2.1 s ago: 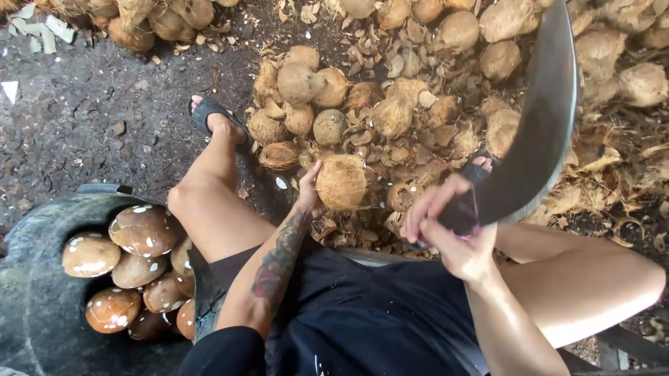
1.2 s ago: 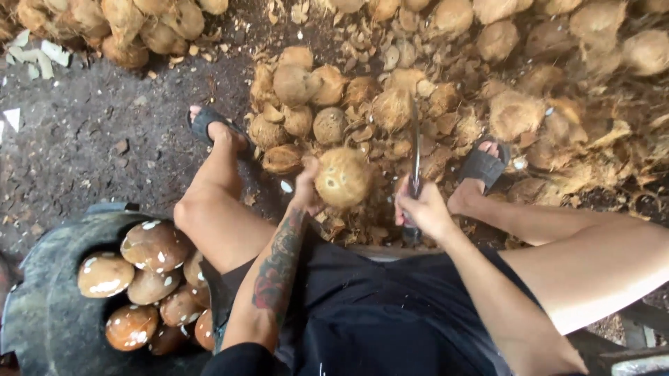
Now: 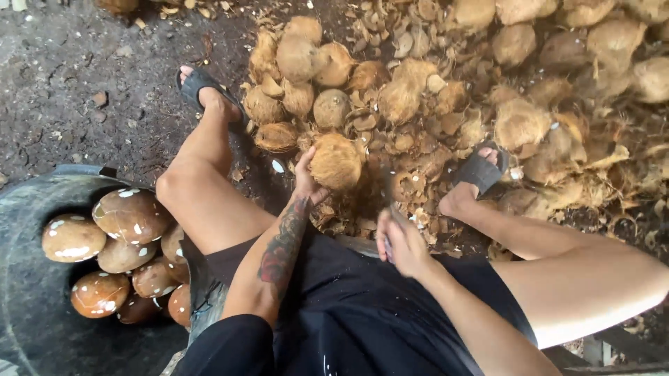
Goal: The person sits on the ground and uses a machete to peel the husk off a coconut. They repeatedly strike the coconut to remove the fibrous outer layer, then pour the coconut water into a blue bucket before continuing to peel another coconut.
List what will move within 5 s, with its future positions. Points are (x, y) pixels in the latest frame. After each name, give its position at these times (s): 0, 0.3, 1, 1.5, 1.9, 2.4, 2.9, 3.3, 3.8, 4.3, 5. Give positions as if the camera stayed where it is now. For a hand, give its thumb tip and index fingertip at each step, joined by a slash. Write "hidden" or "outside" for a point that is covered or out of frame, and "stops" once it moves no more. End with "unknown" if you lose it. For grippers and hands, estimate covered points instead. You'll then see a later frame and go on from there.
curved machete: (391, 209) (409, 194) (419, 211) (407, 199) (384, 205) (379, 203) (389, 224) (470, 200) (434, 213) (377, 214) (390, 197)
brown coconut: (336, 162) (338, 165) (341, 168) (340, 163) (343, 172) (342, 173) (339, 161) (341, 171) (342, 170) (352, 170) (346, 169)
left hand: (314, 146)/(334, 145) (310, 140)/(339, 139) (323, 145)/(339, 148) (319, 142)/(337, 141) (333, 155)/(340, 147) (327, 154)/(338, 154) (313, 142)/(334, 140) (318, 145)/(338, 149) (326, 144)/(343, 148) (343, 143)/(357, 142) (332, 143)/(348, 146)
right hand: (392, 216)/(377, 239) (416, 228)/(390, 247) (413, 291)/(389, 265) (411, 237)/(386, 250) (391, 210)/(381, 244) (384, 216)/(382, 246) (389, 210)/(383, 238) (467, 299)/(406, 261) (430, 296)/(396, 265) (382, 222)/(371, 258) (387, 211)/(391, 241)

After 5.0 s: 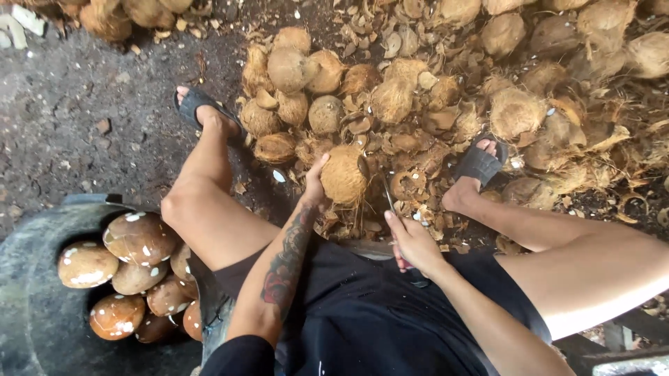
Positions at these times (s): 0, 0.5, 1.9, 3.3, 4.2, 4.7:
curved machete: (389, 198) (369, 199) (409, 221) (418, 244) (377, 202) (375, 222)
left hand: (328, 150)/(344, 152) (316, 148)/(339, 145) (315, 151)/(338, 154) (322, 148)/(342, 150) (322, 148)/(339, 148) (340, 177)/(349, 139)
right hand: (387, 213)/(394, 242) (372, 222)/(383, 244) (407, 203)/(408, 230) (386, 229)/(384, 233) (384, 242)/(386, 245) (359, 237)/(364, 236)

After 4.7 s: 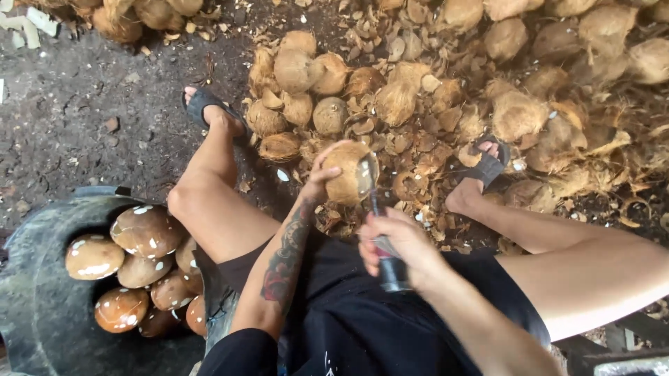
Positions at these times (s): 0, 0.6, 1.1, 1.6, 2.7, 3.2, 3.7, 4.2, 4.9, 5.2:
curved machete: (377, 214) (401, 225) (488, 190) (428, 181) (381, 194) (353, 200) (532, 288) (402, 186) (364, 194) (429, 200)
brown coconut: (348, 172) (338, 155) (341, 170) (337, 158) (339, 169) (338, 159) (337, 162) (334, 154) (341, 163) (340, 166)
left hand: (342, 172)/(351, 135) (317, 136)/(331, 131) (325, 142)/(342, 149) (309, 141)/(330, 138) (323, 144)/(340, 140) (319, 162)/(331, 133) (325, 150)/(338, 140) (309, 142)/(329, 137) (319, 140)/(334, 133) (313, 162)/(337, 131)
right hand: (361, 230)/(366, 228) (380, 231)/(381, 234) (397, 244)/(408, 247) (414, 227)/(416, 230) (394, 239)/(402, 248) (367, 260)/(371, 253) (393, 270)/(404, 278) (391, 224)/(396, 230) (381, 240)/(384, 238) (392, 289)/(402, 300)

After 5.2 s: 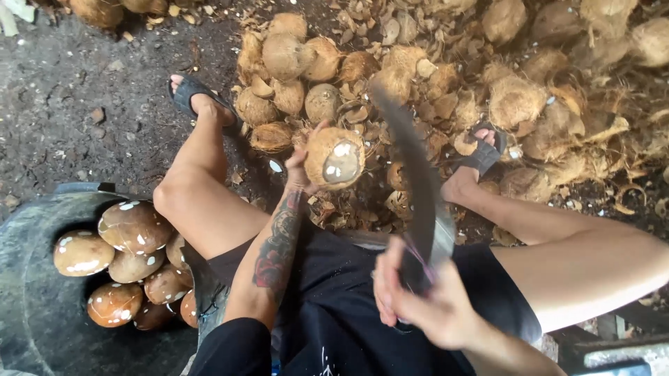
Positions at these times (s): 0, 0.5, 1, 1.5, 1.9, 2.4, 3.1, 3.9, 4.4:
curved machete: (421, 193) (377, 196) (553, 302) (378, 204) (408, 242) (432, 153) (387, 188) (496, 214) (407, 180)
left hand: (305, 154)/(329, 122) (319, 147)/(331, 135) (310, 142)/(331, 142) (292, 136)/(315, 128) (294, 139)/(318, 137) (308, 145)/(322, 144) (308, 149)/(327, 138) (312, 145)/(329, 149) (307, 138)/(323, 134)
right hand: (382, 286)/(394, 297) (381, 234)/(382, 233) (396, 263)/(399, 260) (371, 250)/(376, 251) (373, 224)/(376, 225) (394, 222)/(398, 226) (375, 266)/(383, 259) (391, 241)/(399, 250) (395, 221)/(398, 232)

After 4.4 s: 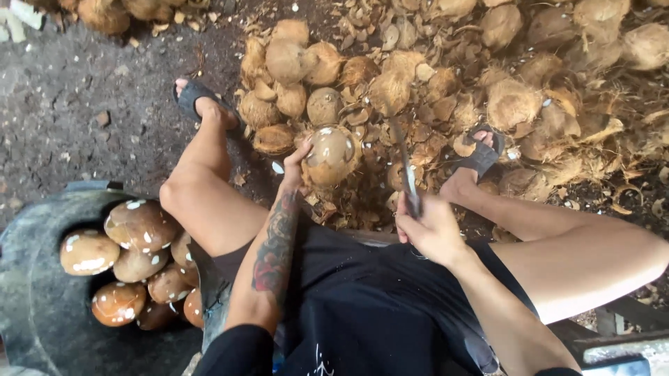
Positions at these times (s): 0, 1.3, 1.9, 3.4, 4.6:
curved machete: (409, 178) (428, 190) (404, 195) (404, 198) (384, 205)
brown coconut: (330, 156) (344, 164) (334, 172) (342, 168) (335, 164)
left hand: (310, 137)/(326, 134) (323, 143)/(342, 146) (318, 143)/(356, 150) (327, 143)/(342, 140) (313, 143)/(333, 144)
right hand: (396, 218)/(399, 229) (404, 252)/(406, 255) (399, 233)/(401, 236) (402, 227)/(404, 231) (385, 240)/(389, 246)

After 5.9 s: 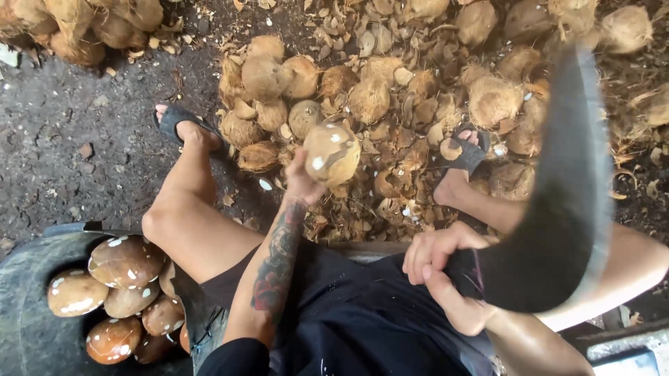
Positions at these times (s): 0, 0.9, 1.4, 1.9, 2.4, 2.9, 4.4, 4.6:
curved machete: (559, 209) (353, 202) (362, 196) (530, 281) (404, 177) (376, 202) (436, 302) (361, 197)
brown coconut: (330, 154) (329, 159) (328, 165) (333, 168) (325, 167) (336, 174) (319, 166) (323, 177)
left hand: (304, 153)/(329, 128) (325, 158)/(330, 124) (323, 152)/(327, 140) (310, 144)/(340, 146) (296, 147)/(323, 146) (311, 152)/(336, 154) (312, 162)/(313, 151) (316, 171)/(316, 156)
right hand: (425, 265)/(441, 271) (350, 255)/(354, 253) (374, 231)/(380, 234) (385, 259)/(396, 273) (383, 239)/(384, 240) (381, 248)/(382, 248) (385, 281)/(387, 280) (372, 244)/(376, 247)

